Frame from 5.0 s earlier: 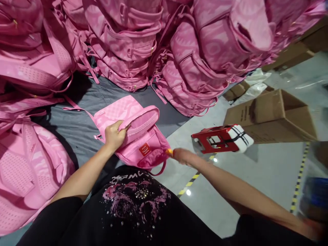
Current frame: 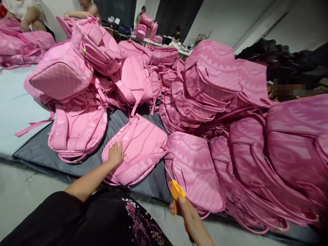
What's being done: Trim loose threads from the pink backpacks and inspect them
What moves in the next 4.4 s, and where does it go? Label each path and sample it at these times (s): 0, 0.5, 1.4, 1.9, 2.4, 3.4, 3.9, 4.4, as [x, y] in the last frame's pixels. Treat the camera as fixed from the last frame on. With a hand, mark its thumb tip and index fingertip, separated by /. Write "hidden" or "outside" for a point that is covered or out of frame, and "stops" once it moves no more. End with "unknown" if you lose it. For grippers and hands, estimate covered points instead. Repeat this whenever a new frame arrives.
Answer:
yellow air blow gun: [177, 192] [143, 149] [170, 161] [178, 169] [167, 176] [148, 188] [128, 221] [128, 207]
left hand: [125, 153]/[122, 141] [110, 143]/[116, 150] [141, 170]/[141, 164] [143, 171]/[143, 161] [114, 146]/[116, 149] [117, 145]/[124, 147] [119, 144]/[126, 148] [118, 177]/[131, 168]
right hand: [174, 191]/[166, 194] [144, 141]/[148, 147] [172, 154]/[178, 163] [179, 170]/[180, 178] unknown

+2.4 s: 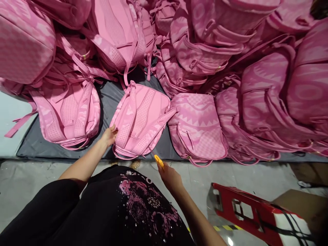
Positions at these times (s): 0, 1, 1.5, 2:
yellow air blow gun: [176, 142] [158, 156] [146, 185] [144, 174]
left hand: [115, 126]/[118, 128] [118, 124]/[126, 125] [120, 123]/[128, 125] [128, 153]/[139, 143]

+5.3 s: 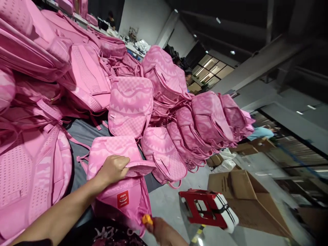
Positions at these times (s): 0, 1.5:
yellow air blow gun: [148, 221] [163, 197]
pink backpack: [118, 179] [132, 176]
left hand: [123, 164]/[124, 167] [131, 160]/[127, 162]
right hand: [143, 220]/[146, 225] [165, 196]/[164, 206]

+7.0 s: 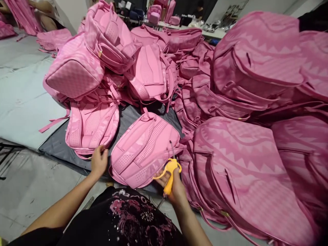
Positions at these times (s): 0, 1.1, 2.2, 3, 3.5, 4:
yellow air blow gun: [171, 171] [156, 149] [196, 170] [149, 184] [153, 187] [154, 189]
pink backpack: [145, 150] hidden [144, 146] [145, 143] stops
right hand: [171, 168]/[162, 170] [154, 150]/[158, 153] [189, 174]/[199, 179] [147, 185]/[151, 191] [151, 188]/[154, 194] [153, 192]/[155, 197]

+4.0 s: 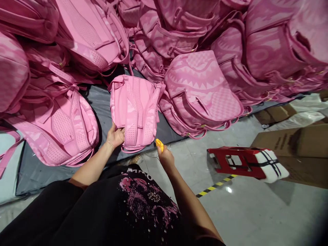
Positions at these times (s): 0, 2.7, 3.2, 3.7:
yellow air blow gun: [159, 145] hidden hidden [150, 107]
pink backpack: [134, 113] [153, 118] [140, 107] [131, 109]
left hand: [113, 122]/[124, 124] [157, 133]/[165, 130] [133, 105]/[134, 103] [126, 103]/[128, 105]

